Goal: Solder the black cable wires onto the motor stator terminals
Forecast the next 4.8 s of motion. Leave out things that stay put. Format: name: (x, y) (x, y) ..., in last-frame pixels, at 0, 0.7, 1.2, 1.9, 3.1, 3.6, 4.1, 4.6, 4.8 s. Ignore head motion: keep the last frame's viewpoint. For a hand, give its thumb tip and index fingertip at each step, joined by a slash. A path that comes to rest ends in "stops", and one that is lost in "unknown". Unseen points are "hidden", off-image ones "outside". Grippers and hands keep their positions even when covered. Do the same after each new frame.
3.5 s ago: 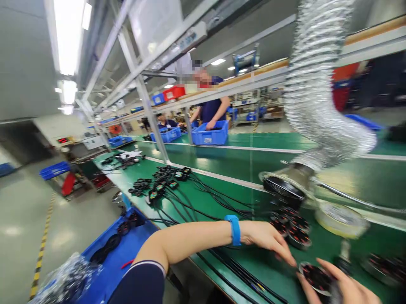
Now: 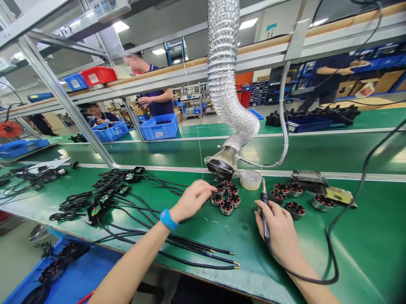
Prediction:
soldering iron: (265, 215) (261, 251) (252, 248) (258, 240) (256, 242) (256, 242) (253, 233) (243, 230) (244, 231)
round motor stator: (276, 197) (245, 236) (237, 235) (240, 236) (238, 235) (237, 234) (236, 227) (227, 225) (228, 224)
black cable with controller box: (171, 236) (171, 236) (171, 236) (171, 236) (171, 236) (171, 236) (171, 236) (171, 236) (165, 224)
thin solder wire: (199, 148) (188, 152) (155, 159) (198, 160) (200, 163) (201, 166) (198, 162) (194, 167) (187, 166)
left hand: (212, 198)/(218, 194) (183, 203)/(189, 201) (173, 198)/(174, 202) (230, 223)/(230, 229) (237, 219)/(231, 229) (232, 213)/(232, 225) (222, 234)/(219, 232) (222, 269)/(215, 267) (186, 230)/(187, 232)
right hand: (259, 212)/(256, 203) (256, 253)/(243, 234) (250, 249)/(240, 235) (241, 239)/(246, 226) (241, 240)/(243, 227) (240, 238)/(243, 225) (234, 228)/(239, 217) (227, 227)/(231, 216) (227, 226)/(231, 216)

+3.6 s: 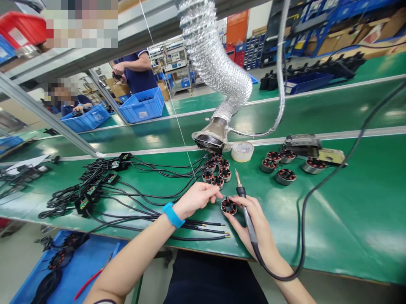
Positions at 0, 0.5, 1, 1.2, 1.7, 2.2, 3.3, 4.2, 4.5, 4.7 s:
soldering iron: (246, 213) (243, 205) (233, 203) (234, 205) (235, 204) (233, 202) (249, 200) (248, 221) (240, 228) (248, 224)
round motor stator: (228, 207) (224, 201) (216, 199) (217, 199) (218, 199) (217, 198) (225, 199) stops
black cable with controller box: (149, 213) (149, 213) (149, 213) (145, 212) (148, 208) (134, 209) (153, 201) (151, 207) (150, 212) (148, 213)
thin solder wire: (184, 144) (180, 140) (176, 146) (169, 146) (173, 148) (189, 132) (192, 133) (191, 136) (186, 137) (184, 138)
left hand: (222, 188)/(222, 200) (212, 210)/(210, 208) (213, 241)/(208, 239) (177, 210)/(180, 212) (190, 217)/(187, 216) (203, 200)/(200, 199) (218, 198)/(221, 195) (223, 208)/(220, 216) (219, 206)/(218, 213) (224, 212)/(223, 218)
right hand: (231, 211)/(233, 199) (224, 204)/(230, 191) (218, 202)/(222, 191) (217, 202)/(221, 191) (217, 201)/(223, 189) (216, 201)/(221, 189) (230, 195)/(235, 184) (228, 214)/(233, 213) (225, 219)/(226, 219) (226, 218)/(230, 213)

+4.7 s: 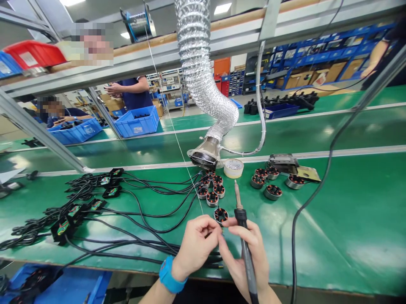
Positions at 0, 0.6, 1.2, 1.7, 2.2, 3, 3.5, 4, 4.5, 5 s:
soldering iron: (244, 241) (250, 236) (243, 225) (261, 222) (258, 223) (260, 223) (254, 221) (228, 211) (230, 212) (254, 238)
black cable with controller box: (151, 232) (150, 230) (151, 225) (153, 221) (154, 221) (154, 221) (154, 221) (151, 219) (151, 221) (154, 222)
left hand: (220, 230)/(220, 236) (221, 231)/(220, 238) (212, 212)/(212, 217) (213, 202)/(212, 207) (214, 203)/(214, 208) (214, 204)/(213, 208) (214, 204)/(213, 209) (213, 202)/(212, 210) (212, 206)/(212, 211) (210, 209)/(212, 214)
right hand: (223, 236)/(228, 229) (229, 229)/(234, 220) (229, 215)/(226, 206) (251, 213)/(241, 211) (247, 214)/(237, 212) (250, 213)/(240, 211) (240, 210)/(234, 203) (220, 204)/(212, 193) (221, 206)/(217, 196) (246, 228)/(238, 226)

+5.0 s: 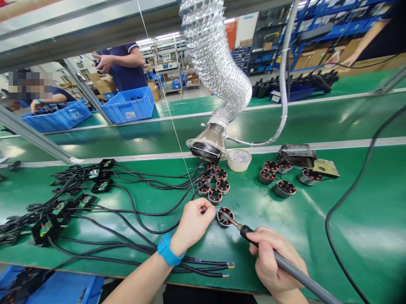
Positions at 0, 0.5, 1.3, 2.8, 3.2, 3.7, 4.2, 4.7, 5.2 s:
soldering iron: (270, 252) (265, 250) (272, 249) (239, 233) (246, 228) (266, 252) (259, 262) (265, 259) (257, 240)
left hand: (213, 209)/(214, 215) (215, 210)/(215, 216) (215, 211)/(216, 216) (222, 209)/(218, 217) (217, 207)/(215, 214) stops
right hand: (259, 238)/(248, 236) (255, 237)/(244, 234) (260, 233)/(248, 229) (229, 222)/(222, 209) (231, 214)/(229, 203) (252, 236)/(249, 229) (250, 247)/(242, 245) (255, 248)/(249, 242) (244, 228)/(242, 216)

